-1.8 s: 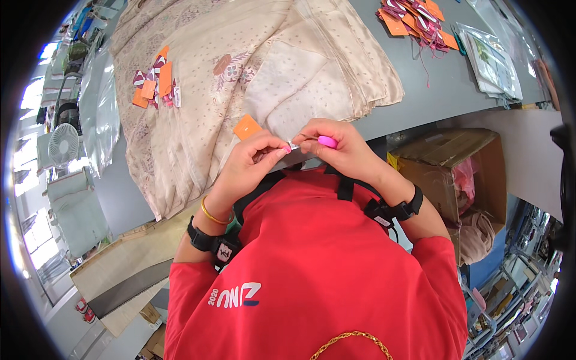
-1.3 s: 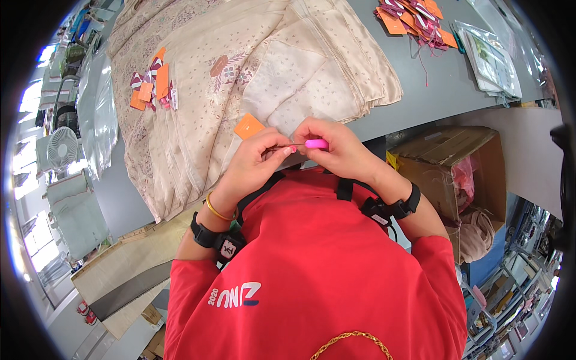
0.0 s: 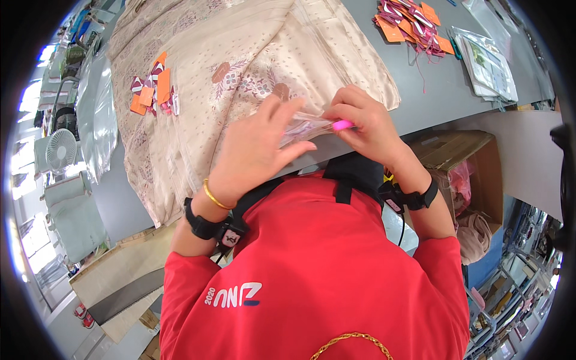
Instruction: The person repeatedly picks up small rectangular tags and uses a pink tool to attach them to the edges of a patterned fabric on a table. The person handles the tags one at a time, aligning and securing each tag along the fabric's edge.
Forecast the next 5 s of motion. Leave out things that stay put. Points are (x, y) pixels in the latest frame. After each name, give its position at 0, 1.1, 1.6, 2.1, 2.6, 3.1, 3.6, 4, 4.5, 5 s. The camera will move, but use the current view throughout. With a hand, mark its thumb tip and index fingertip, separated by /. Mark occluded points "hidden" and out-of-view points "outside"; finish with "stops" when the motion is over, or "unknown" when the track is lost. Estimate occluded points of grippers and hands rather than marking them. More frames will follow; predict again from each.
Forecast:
pink-handled hook tool: (342, 125) (372, 92) (351, 102) (361, 131) (351, 137) (309, 135) (312, 136) (315, 136) stops
orange and maroon hang tag: hidden hidden hidden hidden hidden hidden (396, 28) (289, 97) (283, 85) (273, 69)
beige patterned scarf: (292, 112) (222, 78) (190, 89) stops
beige patterned scarf: hidden (317, 83) (284, 83) (284, 85) (283, 84) (292, 77) (312, 83) (281, 76) (268, 74) (277, 85)
left hand: (298, 131)/(298, 113) (288, 103)/(285, 94) (307, 128)/(307, 119) (301, 132)/(302, 133) (303, 134)/(302, 134) (309, 97)/(307, 96) (374, 31)/(392, 25) (236, 113)/(261, 98) (335, 87)/(339, 82) (133, 23)/(145, 12)
right hand: (331, 126)/(327, 118) (349, 94)/(353, 104) (347, 104)/(345, 100) (361, 131)/(356, 127) (355, 137)/(350, 134) (327, 142)/(314, 134) (323, 148)/(312, 141) (327, 147)/(315, 138) (326, 141)/(317, 134) (326, 140)/(318, 134)

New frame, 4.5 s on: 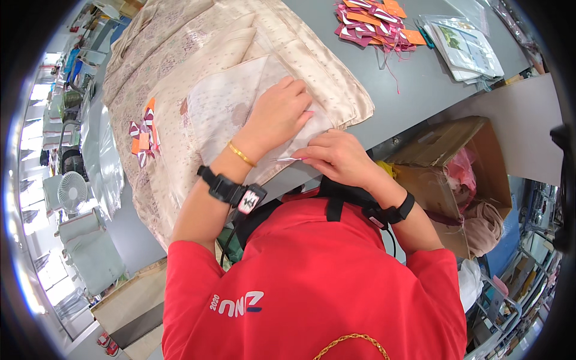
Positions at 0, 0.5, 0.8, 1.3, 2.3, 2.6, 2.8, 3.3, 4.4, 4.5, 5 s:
pink-handled hook tool: (300, 159) (301, 158) (309, 155) (313, 154) (308, 152) (341, 140) (327, 140) (299, 165) (272, 96) (244, 74) (318, 135)
orange and maroon hang tag: (255, 118) (239, 108) (197, 110) (229, 129) (239, 135) (234, 142) (233, 153) (240, 159) (247, 162) (246, 162) (225, 133)
beige patterned scarf: (243, 108) (252, 116) (256, 111) (262, 107) (263, 110) (261, 110) (262, 110) (263, 109) (260, 117) (259, 115) (258, 132)
left hand: (308, 108)/(311, 102) (113, 91)/(119, 81) (222, 146)/(234, 135) (274, 164)/(282, 144) (290, 160)/(291, 155) (275, 168)/(278, 164) (269, 171)/(274, 168) (277, 168)/(280, 167) (288, 172)/(290, 171) (288, 171)/(292, 171) (261, 178)/(265, 159)
right hand: (308, 162)/(298, 157) (307, 160)/(299, 157) (309, 159)/(297, 153) (311, 159)/(298, 151) (302, 162)/(306, 152) (322, 149)/(323, 156) (302, 153)/(299, 159) (295, 170)/(285, 161) (259, 121)/(265, 104) (233, 97)/(236, 66) (314, 146)/(301, 130)

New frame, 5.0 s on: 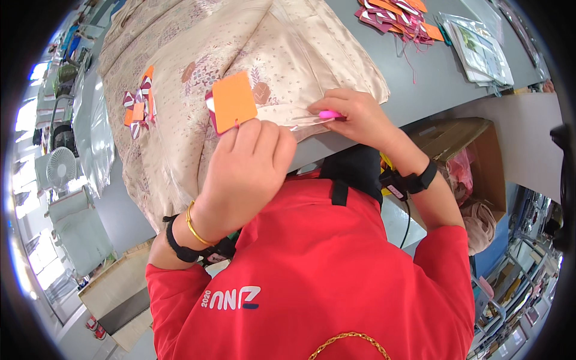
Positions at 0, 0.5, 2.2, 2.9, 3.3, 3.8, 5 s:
pink-handled hook tool: (328, 114) (341, 106) hidden (312, 144) (294, 146) (304, 141) (309, 139)
maroon hang tag with white logo: hidden hidden hidden (363, 19) (251, 98) hidden hidden
beige patterned scarf: (261, 108) (183, 92) (186, 86) stops
beige patterned scarf: hidden (284, 94) (304, 97) (311, 103) (285, 107) (301, 100) (253, 94)
left hand: (268, 154)/(276, 134) (117, 77)/(113, 72) (297, 141)/(290, 139) (363, 26)/(351, 11) (241, 116)/(236, 99) (299, 68)/(298, 62) (173, 137)/(172, 132)
right hand: (323, 125)/(311, 108) (330, 124)/(326, 102) (319, 144)/(298, 135) (313, 154)/(298, 148) (318, 148)/(301, 143) (313, 141)/(302, 138) (321, 140)/(307, 135)

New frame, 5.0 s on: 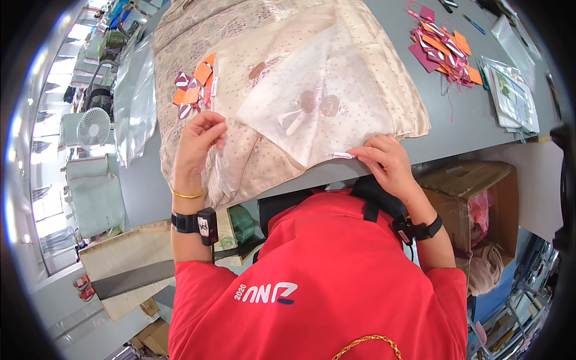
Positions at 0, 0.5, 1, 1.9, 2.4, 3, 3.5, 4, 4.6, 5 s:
pink-handled hook tool: (354, 156) (350, 157) (352, 156) (357, 154) (351, 156) (351, 154) (379, 164) (393, 164) (424, 151) (407, 156)
maroon hang tag with white logo: hidden hidden (305, 118) (293, 118) (292, 119) (292, 119) (291, 122) (292, 124) (295, 130) (293, 129)
beige patterned scarf: (311, 103) (324, 105) (334, 112) (334, 104) stops
left hand: (225, 125)/(225, 121) (285, 99)/(281, 86) (312, 97)/(301, 83) (320, 146)/(332, 141) (320, 147)/(325, 130) (321, 137)/(329, 133) (337, 145)/(343, 143) (350, 159)/(351, 152) stops
right hand: (363, 159)/(352, 151) (362, 160)/(351, 153) (361, 165)/(349, 159) (360, 157)/(351, 150) (361, 160)/(349, 151) (361, 160)/(350, 150) (396, 173)/(381, 160) (407, 178)/(398, 161) (411, 164)/(404, 153) (402, 162)/(397, 155)

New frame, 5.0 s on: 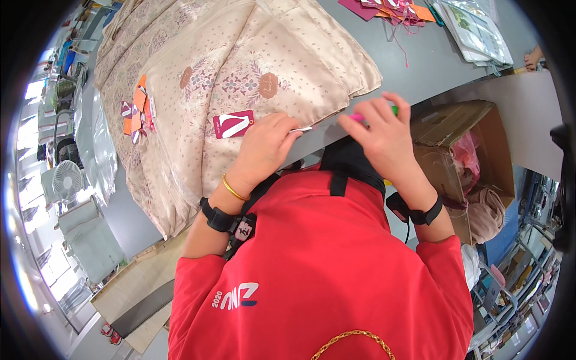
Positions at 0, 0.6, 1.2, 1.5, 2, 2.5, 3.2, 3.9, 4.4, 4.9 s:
pink-handled hook tool: (362, 117) (341, 117) (372, 99) (323, 127) (337, 112) (321, 119) (303, 132) (343, 89) (368, 80) (327, 64)
maroon hang tag with white logo: (233, 124) (232, 125) (233, 124) (232, 124) (233, 127) (230, 128) (233, 130) (236, 122) (313, 60) (290, 59)
beige patterned scarf: (270, 88) (269, 87) (268, 87) (268, 87) (269, 87) (266, 88) (267, 89) (267, 87) (275, 77) (240, 79)
left hand: (298, 136)/(295, 129) (290, 125)/(288, 127) (288, 124)/(285, 128) (290, 126)/(288, 128) (280, 139)/(282, 129) (270, 136)/(275, 131) (278, 135)/(284, 128) (285, 132)/(290, 124) (318, 124)/(314, 96) (241, 98)/(231, 90)
right hand: (359, 126)/(350, 119) (321, 126)/(325, 120) (347, 106)/(347, 114) (309, 127)/(316, 123) (310, 113)/(315, 114) (298, 123)/(303, 118) (292, 134)/(294, 125) (309, 100)/(324, 93) (338, 84)/(340, 90) (312, 76)/(295, 69)

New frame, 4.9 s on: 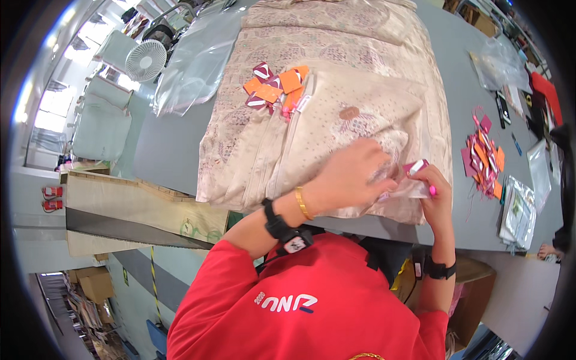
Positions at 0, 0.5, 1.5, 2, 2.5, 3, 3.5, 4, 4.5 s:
pink-handled hook tool: (433, 190) (433, 175) (358, 108) (366, 121) (364, 127) (334, 125) (342, 120) (393, 152) (394, 158)
orange and maroon hang tag: hidden (283, 84) (283, 84) (283, 84) (301, 99) (271, 79) (272, 81) (294, 83) (293, 108)
beige patterned scarf: hidden hidden (320, 137) (323, 146) (325, 149) (313, 140) (313, 142) (335, 144) (335, 144)
beige patterned scarf: (333, 121) (339, 129) (365, 190) stops
beige patterned scarf: (396, 162) (397, 178) (393, 206) stops
left hand: (382, 171)/(380, 159) (315, 134)/(310, 132) (302, 139)/(302, 136) (299, 120)/(298, 118) (304, 95)/(301, 89) (269, 75)/(273, 74) (265, 73)/(272, 73) (285, 74)/(293, 76) (289, 113)/(293, 112)
right hand: (417, 188)/(415, 177) (426, 184)/(425, 173) (352, 107)/(341, 100) (358, 117)/(351, 110) (359, 123)/(351, 114) (334, 121)/(310, 106) (341, 120)/(330, 110) (391, 140)/(381, 128) (392, 144)/(383, 133)

